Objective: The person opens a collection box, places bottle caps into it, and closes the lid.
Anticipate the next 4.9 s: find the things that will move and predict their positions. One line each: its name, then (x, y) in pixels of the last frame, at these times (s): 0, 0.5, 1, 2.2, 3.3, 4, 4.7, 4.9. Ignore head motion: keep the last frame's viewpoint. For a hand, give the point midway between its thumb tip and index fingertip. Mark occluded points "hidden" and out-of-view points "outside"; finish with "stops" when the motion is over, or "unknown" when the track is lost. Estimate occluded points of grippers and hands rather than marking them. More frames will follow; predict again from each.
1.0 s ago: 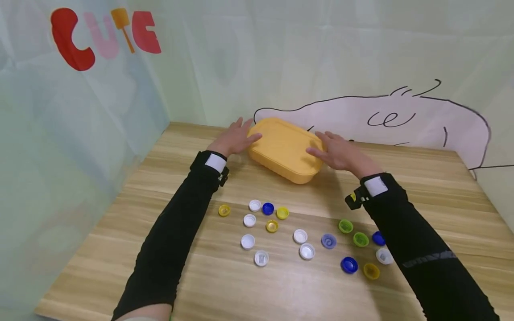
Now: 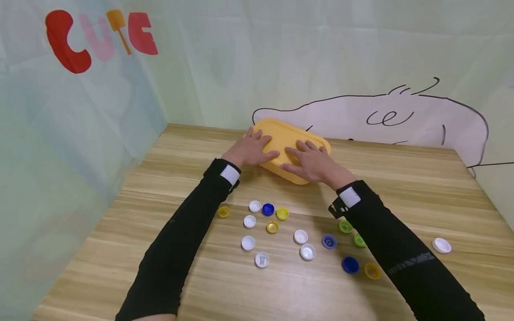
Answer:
yellow plastic box: (287, 165) (294, 168) (305, 180) (314, 184) stops
yellow plastic lid: (288, 147) (296, 152) (306, 167) (314, 171) (314, 170) (316, 168) (313, 159) (314, 153)
left hand: (280, 145) (287, 155) (297, 171) (308, 184) (307, 189) (311, 182) (297, 163) (296, 157)
right hand: (289, 157) (299, 166) (316, 179) (324, 197) (324, 197) (326, 190) (339, 172) (351, 165)

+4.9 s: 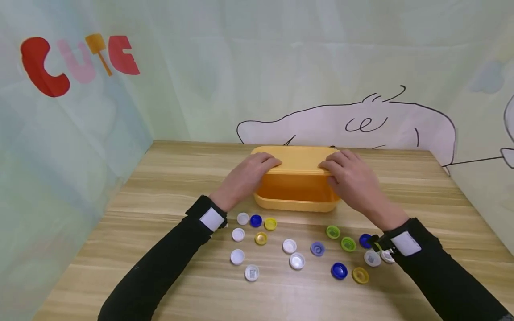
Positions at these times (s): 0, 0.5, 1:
yellow plastic lid: (296, 160) (287, 145) (244, 135)
left hand: (278, 166) (255, 152) (206, 143)
right hand: (330, 170) (333, 149) (295, 131)

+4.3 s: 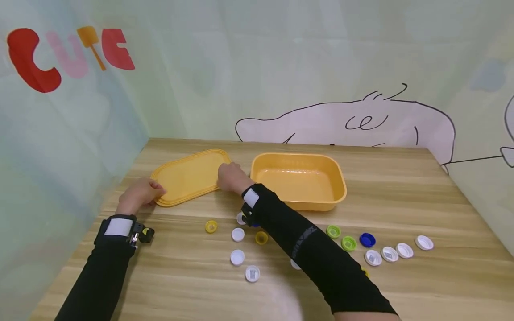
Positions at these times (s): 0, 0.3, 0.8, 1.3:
left hand: (169, 193) (169, 194) (168, 197) (193, 196)
right hand: (230, 181) (230, 181) (230, 181) (213, 190)

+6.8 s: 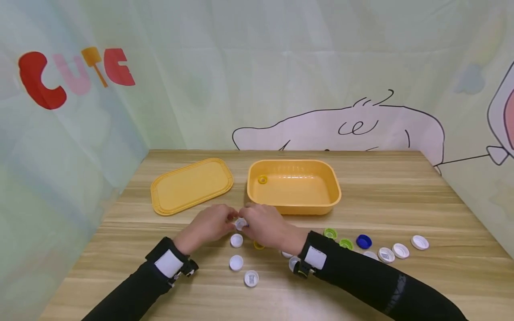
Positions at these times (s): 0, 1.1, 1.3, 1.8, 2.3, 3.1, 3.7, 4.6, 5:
white bottle cap: (240, 224) (238, 223) (237, 224) (238, 211) (261, 185) (276, 172) (275, 177) hidden hidden
left hand: (243, 220) (241, 225) (241, 225) (243, 212) (266, 187) (276, 172) (278, 177) (279, 174) (271, 176)
right hand: (247, 224) (246, 226) (244, 226) (244, 214) (267, 188) (282, 176) (281, 179) (279, 174) (273, 181)

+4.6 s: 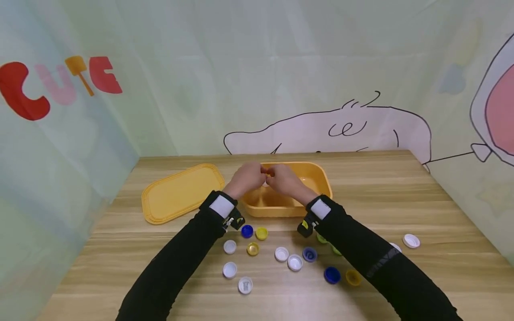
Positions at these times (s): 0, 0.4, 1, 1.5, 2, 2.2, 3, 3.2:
white bottle cap: (230, 246) (230, 246) (230, 246) (229, 245) (227, 246) (227, 246) (241, 212) (249, 202)
left hand: (271, 178) (262, 180) (232, 226) (234, 243) (229, 248) (229, 249) (246, 216) (254, 206)
right hand: (271, 178) (264, 184) (247, 227) (240, 243) (239, 245) (239, 245) (249, 215) (256, 206)

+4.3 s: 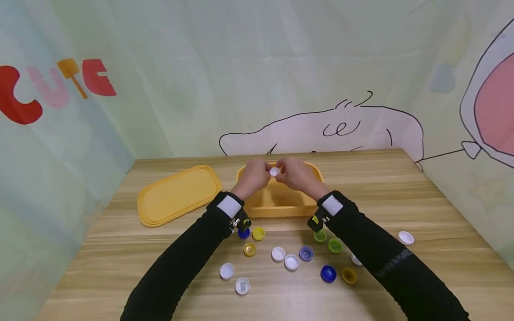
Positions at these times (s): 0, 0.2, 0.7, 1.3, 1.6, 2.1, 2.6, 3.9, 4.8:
white bottle cap: (275, 171) (274, 174) (273, 177) (272, 180) stops
dark blue bottle cap: (243, 233) (243, 233) (243, 233) (243, 233) (243, 233) (243, 233) (243, 233) (240, 231) (237, 217)
left hand: (275, 176) (274, 179) (277, 182) (273, 183) (273, 179) (273, 175) (249, 202) (243, 235) (243, 221)
right hand: (282, 174) (281, 176) (281, 181) (282, 183) (280, 182) (269, 178) (256, 204) (250, 233) (243, 219)

